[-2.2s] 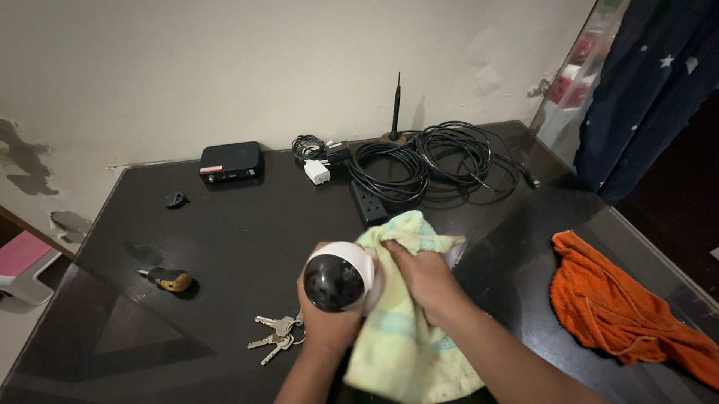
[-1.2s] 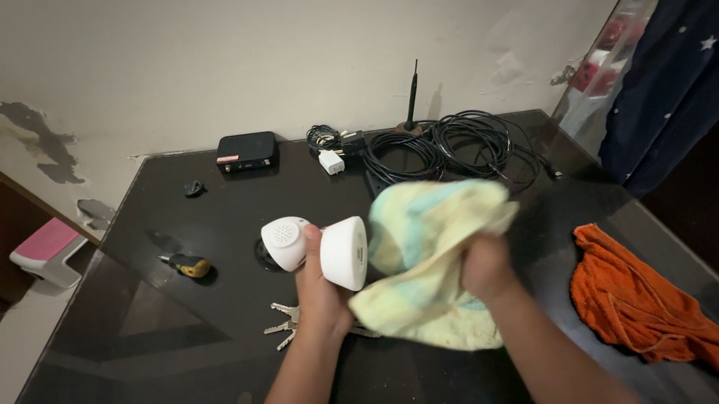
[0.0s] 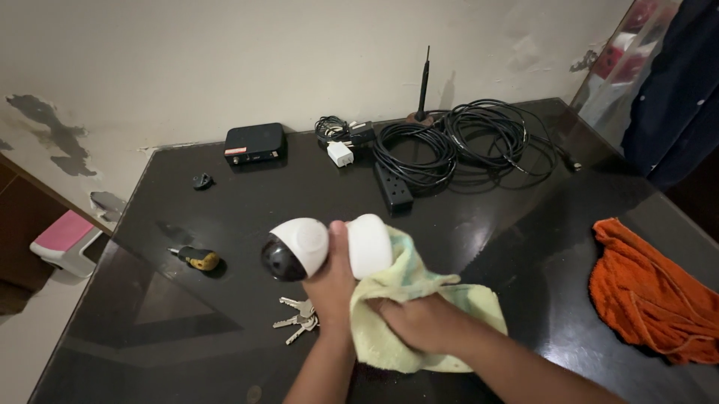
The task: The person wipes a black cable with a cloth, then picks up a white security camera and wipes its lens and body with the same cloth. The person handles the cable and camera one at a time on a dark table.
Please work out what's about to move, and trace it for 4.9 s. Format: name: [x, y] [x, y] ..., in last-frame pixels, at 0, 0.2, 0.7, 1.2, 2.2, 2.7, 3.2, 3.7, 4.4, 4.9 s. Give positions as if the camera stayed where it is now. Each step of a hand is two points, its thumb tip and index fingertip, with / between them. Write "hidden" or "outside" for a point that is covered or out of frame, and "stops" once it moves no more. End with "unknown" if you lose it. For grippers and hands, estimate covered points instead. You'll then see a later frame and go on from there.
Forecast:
white security camera with black lens dome: [326, 248] [338, 247] [351, 246] [349, 250] [349, 245] [336, 235] [347, 220] [361, 206] [385, 236] [382, 248]
pale yellow cloth with blue stripes: [416, 297] [416, 295] [418, 296] [428, 318] [426, 309] [431, 275] [430, 280] [440, 282] [445, 284] [447, 283]
left hand: [327, 227]/[336, 231] [354, 230]/[360, 234] [374, 240]/[371, 236] [365, 236]/[363, 223] [369, 234]/[355, 208] [358, 235]/[331, 223] [356, 241]/[356, 224] [381, 251]/[364, 218] [358, 230]/[375, 239] [344, 232]/[379, 228]
right hand: [371, 304]/[368, 292] [370, 301]/[371, 275] [393, 301]/[391, 262] [387, 274]/[385, 254] [396, 273]/[396, 243] [391, 278]/[386, 244] [393, 280]/[388, 245] [433, 253]/[430, 232] [414, 255]/[410, 223] [426, 240]/[426, 220]

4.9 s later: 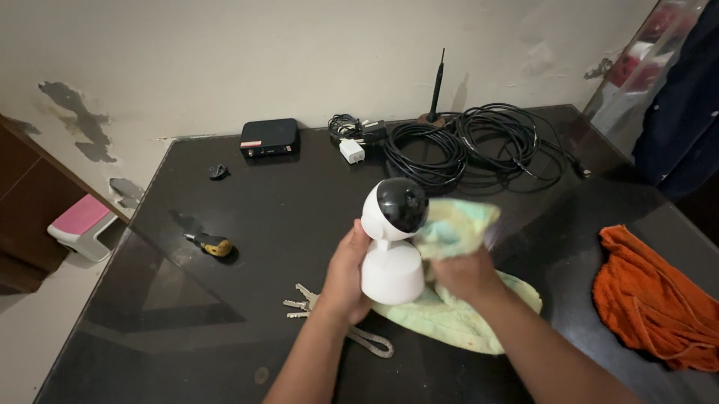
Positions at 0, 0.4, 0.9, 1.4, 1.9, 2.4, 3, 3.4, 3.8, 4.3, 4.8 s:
white security camera with black lens dome: [393, 239] [405, 238] [411, 256] [391, 252] [393, 242] [393, 243] [399, 233] [392, 225] [396, 232] [390, 237] [394, 238]
pale yellow cloth with blue stripes: [455, 277] [463, 240] [461, 256] [453, 273] [447, 274] [444, 278] [449, 276] [441, 277] [442, 283] [436, 281] [439, 274]
left hand: [357, 221]/[391, 219] [388, 234]/[410, 239] [426, 269]/[412, 251] [410, 262]/[402, 239] [407, 257]/[400, 233] [404, 260]/[399, 236] [402, 258]/[397, 233] [372, 234]/[386, 220] [376, 238]/[401, 247] [365, 236]/[403, 251] [367, 239]/[404, 246]
right hand: [436, 234]/[437, 215] [439, 245]/[437, 222] [458, 222]/[453, 207] [455, 219]/[444, 205] [458, 211]/[446, 202] [453, 219]/[444, 205] [457, 216]/[450, 205] [440, 225]/[432, 212] [407, 266]/[416, 226] [416, 258]/[420, 223] [462, 219]/[457, 204]

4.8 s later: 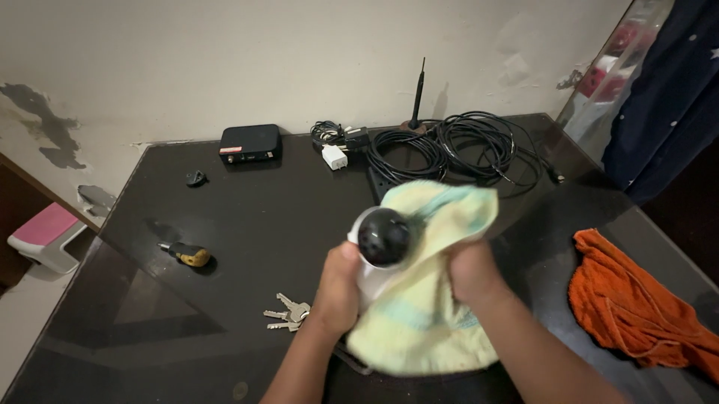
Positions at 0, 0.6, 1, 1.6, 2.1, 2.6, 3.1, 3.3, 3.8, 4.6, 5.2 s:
white security camera with black lens dome: [380, 246] [391, 251] [388, 247] [387, 255] [380, 247] [368, 250] [372, 251] [377, 254] [378, 254] [377, 257] [353, 254]
pale yellow cloth with blue stripes: [425, 281] [429, 287] [422, 292] [428, 291] [439, 276] [431, 278] [427, 285] [421, 293] [423, 291] [422, 298] [427, 278]
left hand: [353, 247]/[390, 253] [372, 252]/[394, 260] [390, 258]/[393, 250] [411, 273]/[382, 258] [357, 250]/[384, 242] [326, 231]/[355, 210] [343, 241]/[375, 235] [356, 244]/[380, 238] [374, 261]/[388, 232] [382, 264]/[386, 234] [304, 236]/[347, 227]
right hand: [446, 227]/[441, 212] [435, 253]/[429, 240] [417, 261]/[416, 233] [435, 238]/[421, 226] [477, 214]/[449, 205] [423, 253]/[421, 231] [410, 278]/[408, 250] [414, 265]/[408, 248] [430, 255]/[414, 244] [425, 255]/[412, 242] [449, 231]/[433, 219]

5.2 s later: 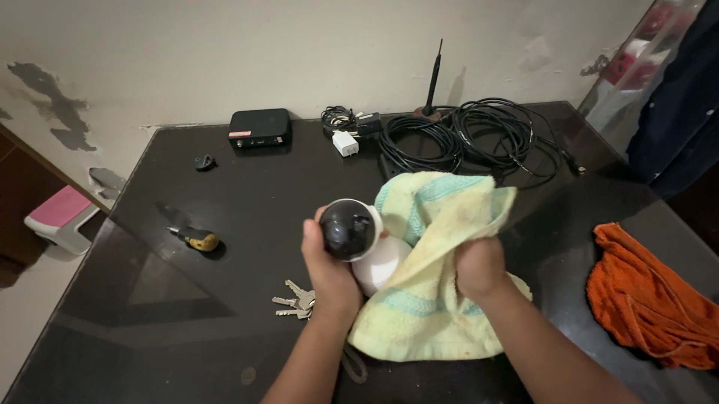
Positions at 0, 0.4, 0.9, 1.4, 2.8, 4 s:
white security camera with black lens dome: [361, 241] [371, 242] [373, 224] [382, 225] [384, 220] [387, 213]
pale yellow cloth with blue stripes: [436, 267] [431, 284] [437, 274] [438, 273] [447, 253] [431, 277]
left hand: [310, 222]/[355, 213] [324, 221]/[357, 207] [385, 230]/[364, 194] [404, 240]/[370, 192] [366, 224]/[356, 183] [385, 235]/[380, 199]
right hand: [460, 220]/[444, 207] [397, 280]/[392, 252] [403, 265]/[421, 216] [420, 244]/[423, 219] [445, 212]/[443, 190] [408, 242]/[403, 213]

